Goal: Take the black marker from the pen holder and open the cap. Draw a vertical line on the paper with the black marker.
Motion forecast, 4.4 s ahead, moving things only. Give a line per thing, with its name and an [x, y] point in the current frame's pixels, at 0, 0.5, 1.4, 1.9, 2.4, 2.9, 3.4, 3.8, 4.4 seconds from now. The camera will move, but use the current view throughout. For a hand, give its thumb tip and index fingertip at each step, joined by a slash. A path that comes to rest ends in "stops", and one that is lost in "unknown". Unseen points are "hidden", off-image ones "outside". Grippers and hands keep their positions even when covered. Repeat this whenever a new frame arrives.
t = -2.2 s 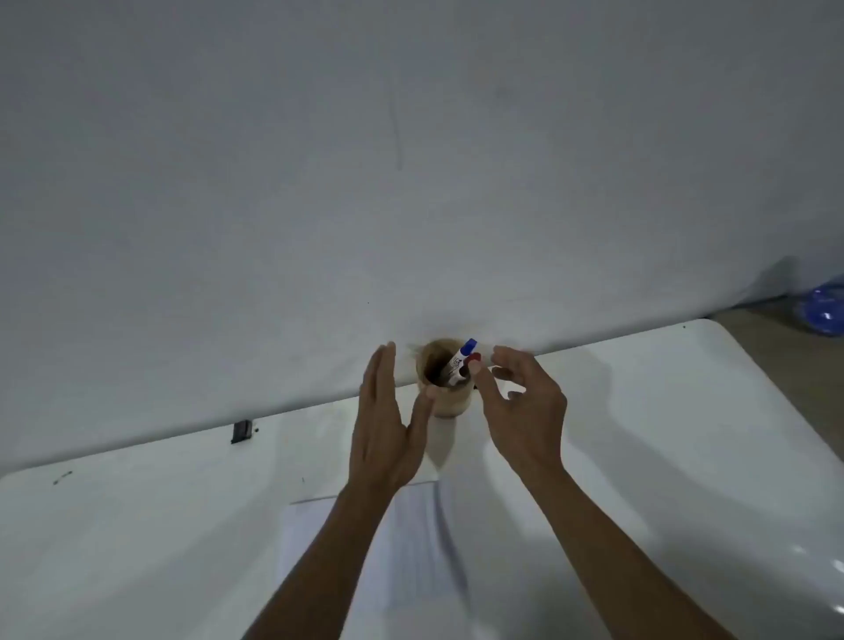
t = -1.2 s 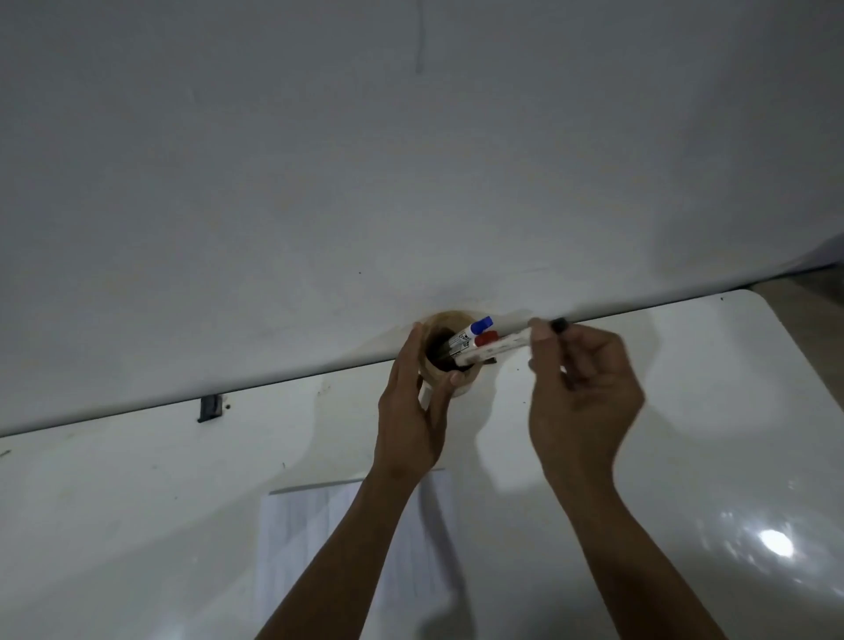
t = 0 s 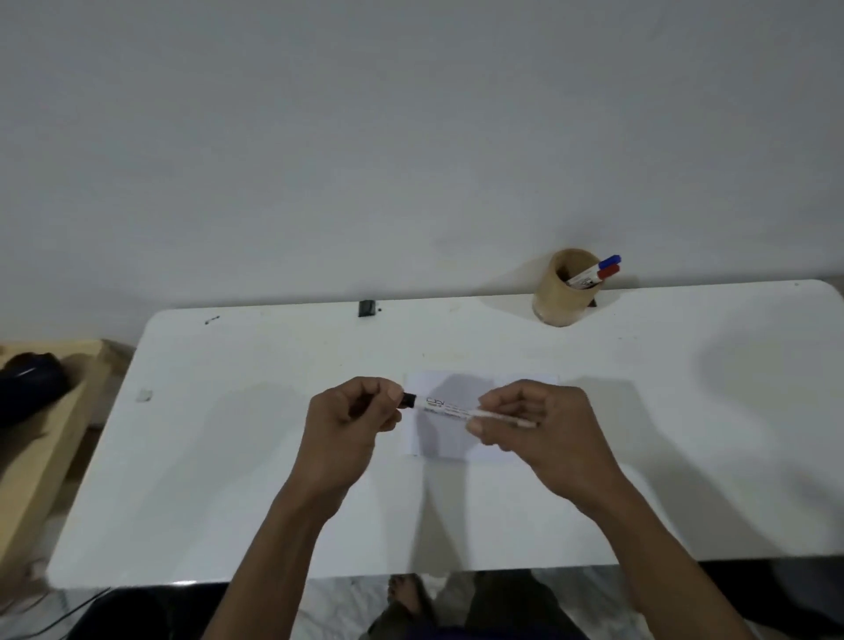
black marker: [472, 413] [450, 424] [487, 364] [486, 379] [455, 374] [452, 374] [453, 377] [453, 378] [466, 348]
black marker cap: [406, 400] [380, 450] [350, 359] stops
left hand: [395, 389]/[404, 396] [381, 453]/[389, 453] [353, 362]/[349, 358] [410, 419]/[411, 389] [412, 439]/[405, 399] [413, 443]/[405, 404] [412, 442]/[404, 404] [413, 442]/[404, 404] [396, 417]/[384, 392]
right hand: [473, 427]/[484, 407] [419, 424]/[409, 433] [464, 362]/[461, 369] [448, 378]/[460, 376] [417, 379]/[427, 377] [415, 377]/[430, 380] [414, 380]/[432, 385] [414, 382]/[432, 386] [427, 354]/[440, 347]

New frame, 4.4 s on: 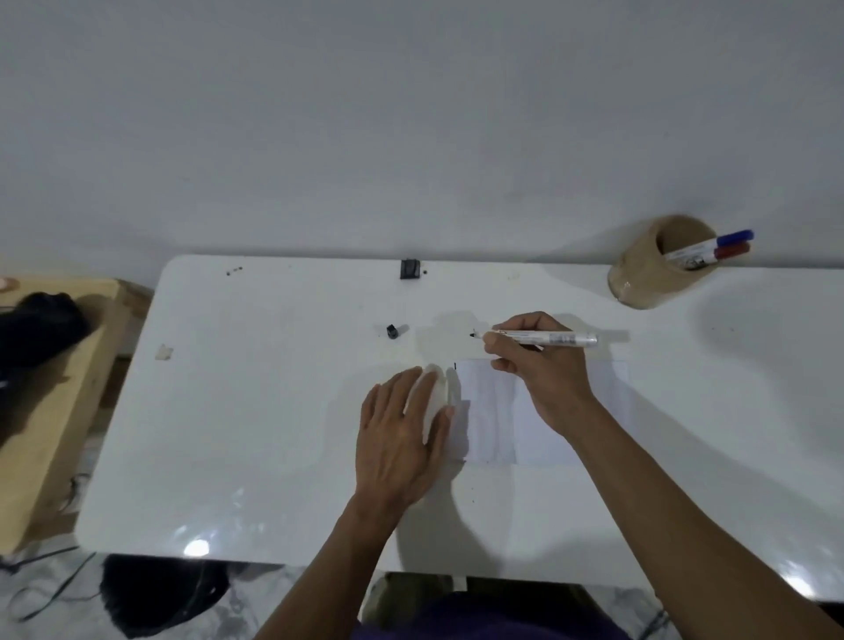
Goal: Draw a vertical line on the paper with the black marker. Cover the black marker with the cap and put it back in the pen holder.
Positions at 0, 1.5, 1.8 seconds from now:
black marker: [537, 338] [520, 414] [561, 441]
black marker cap: [392, 331] [421, 427] [454, 445]
left hand: [444, 408]/[430, 375] [425, 436]/[429, 425] [455, 453]/[460, 442]
right hand: [487, 340]/[504, 334] [489, 404]/[477, 412] [516, 431]/[505, 437]

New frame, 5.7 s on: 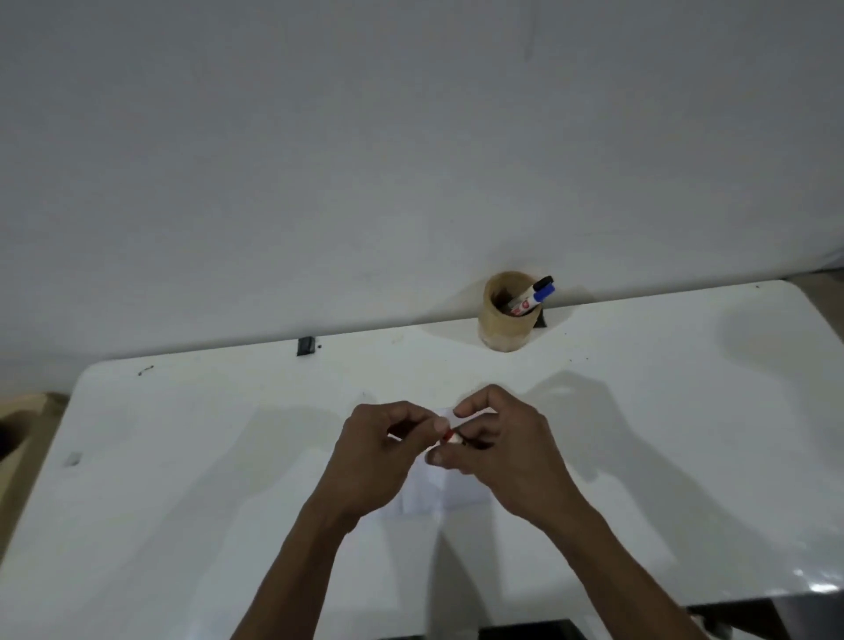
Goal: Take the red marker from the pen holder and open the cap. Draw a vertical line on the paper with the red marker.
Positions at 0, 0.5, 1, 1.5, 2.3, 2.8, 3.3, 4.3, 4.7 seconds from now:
red marker: [455, 437] [384, 491] [373, 460] [428, 393] [410, 424] [402, 418] [399, 417] [399, 419] [399, 395]
red marker cap: [446, 434] [315, 511] [307, 487] [306, 448] [304, 402] stops
left hand: [440, 420]/[449, 433] [305, 527]/[312, 521] [289, 491]/[295, 505] [301, 403]/[299, 409] [340, 485]/[341, 456] [348, 489]/[345, 450] [347, 487]/[343, 449] [347, 487]/[342, 449] [334, 477]/[331, 454]
right hand: [427, 460]/[458, 422] [367, 500]/[379, 483] [334, 466]/[330, 469] [400, 393]/[393, 399] [367, 436]/[373, 426] [359, 425]/[374, 426] [357, 424]/[371, 425] [358, 429]/[374, 431] [356, 409]/[369, 400]

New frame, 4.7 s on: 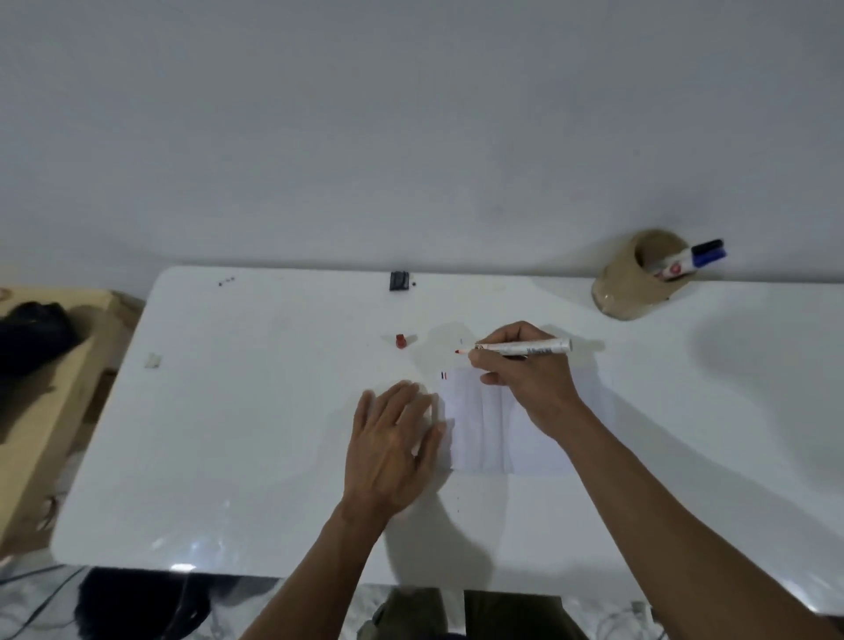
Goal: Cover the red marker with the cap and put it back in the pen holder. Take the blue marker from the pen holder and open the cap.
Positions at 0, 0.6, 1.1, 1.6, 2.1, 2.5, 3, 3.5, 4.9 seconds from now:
red marker: [517, 348] [540, 348] [517, 324] [495, 406] [536, 414] [626, 377] [694, 331] [695, 236] [663, 255]
red marker cap: [401, 340] [408, 347] [415, 353] [389, 432] [435, 450] [542, 388] [716, 281] [764, 206] [698, 236]
blue marker: [677, 268] [677, 268] [677, 268] [677, 268] [677, 268] [677, 268] [677, 268] [677, 268] [696, 263]
blue marker cap: [709, 257] [709, 257] [709, 257] [709, 257] [709, 257] [709, 257] [709, 257] [709, 257] [743, 246]
left hand: [436, 423]/[428, 400] [393, 341]/[392, 349] [411, 358]/[417, 358] [387, 442]/[394, 437] [436, 453]/[445, 447] [537, 397]/[545, 395] [681, 312]/[668, 280] [698, 294]/[659, 239] [696, 284]/[653, 228]
right hand: [471, 356]/[488, 349] [511, 348]/[515, 341] [504, 317]/[501, 322] [462, 415]/[463, 420] [503, 428]/[504, 438] [640, 388]/[658, 379] [702, 313]/[716, 251] [745, 208]/[772, 190] [731, 238]/[737, 248]

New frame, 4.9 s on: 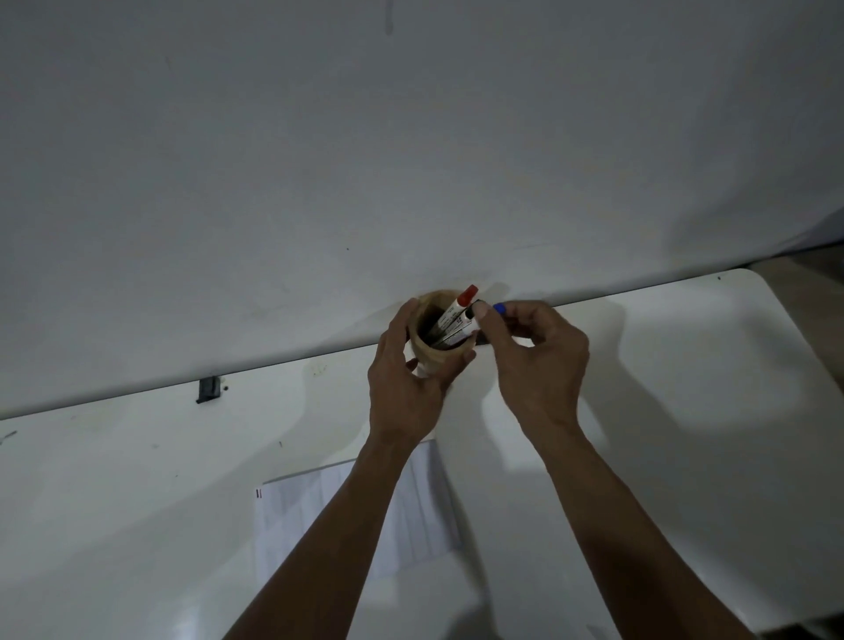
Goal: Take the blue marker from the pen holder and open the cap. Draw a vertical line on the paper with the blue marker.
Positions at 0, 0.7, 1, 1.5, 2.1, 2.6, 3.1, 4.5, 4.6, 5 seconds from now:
blue marker: [466, 331] [458, 440] [340, 549] outside [312, 507] [340, 459] [318, 481] [321, 478] stops
blue marker cap: [498, 310] [441, 426] [321, 555] outside [164, 531] [211, 454] stops
left hand: [470, 353]/[422, 299] [392, 410]/[392, 397] [306, 532]/[318, 553] outside [171, 528]/[169, 535] [208, 459]/[205, 464] [250, 551]/[245, 513] [265, 553]/[257, 510] stops
right hand: [483, 306]/[493, 313] [417, 445]/[443, 414] [293, 591]/[329, 519] outside [274, 511]/[269, 523] [304, 465]/[301, 473] [264, 504]/[274, 493] [275, 494]/[291, 497] stops

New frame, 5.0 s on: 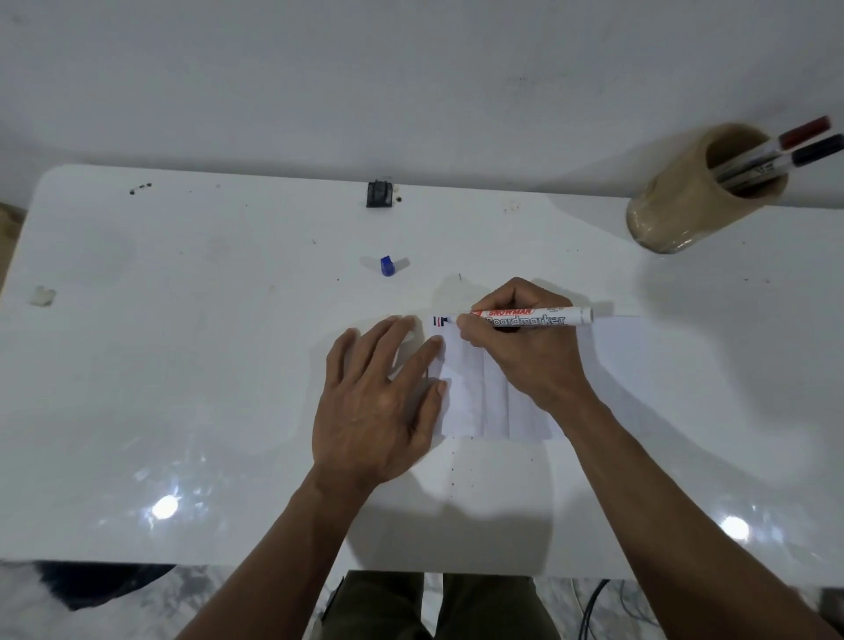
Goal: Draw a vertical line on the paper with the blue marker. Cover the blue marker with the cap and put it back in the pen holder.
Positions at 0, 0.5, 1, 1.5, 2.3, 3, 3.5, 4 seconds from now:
blue marker: [521, 318] [562, 297] [566, 286] [591, 234] [567, 456] [837, 308] outside [818, 116]
blue marker cap: [386, 265] [386, 265] [391, 268] [400, 272] [399, 452] outside outside outside
left hand: [435, 383]/[428, 340] [402, 320]/[387, 289] [375, 265]/[373, 281] [398, 281]/[408, 265] [402, 451]/[421, 455] [794, 275]/[760, 228] [780, 216]/[708, 127] [803, 202]/[829, 119]
right hand: [465, 320]/[482, 323] [495, 297]/[506, 284] [510, 276]/[530, 277] [534, 224]/[522, 236] [480, 441]/[474, 432] [779, 322]/outside outside outside

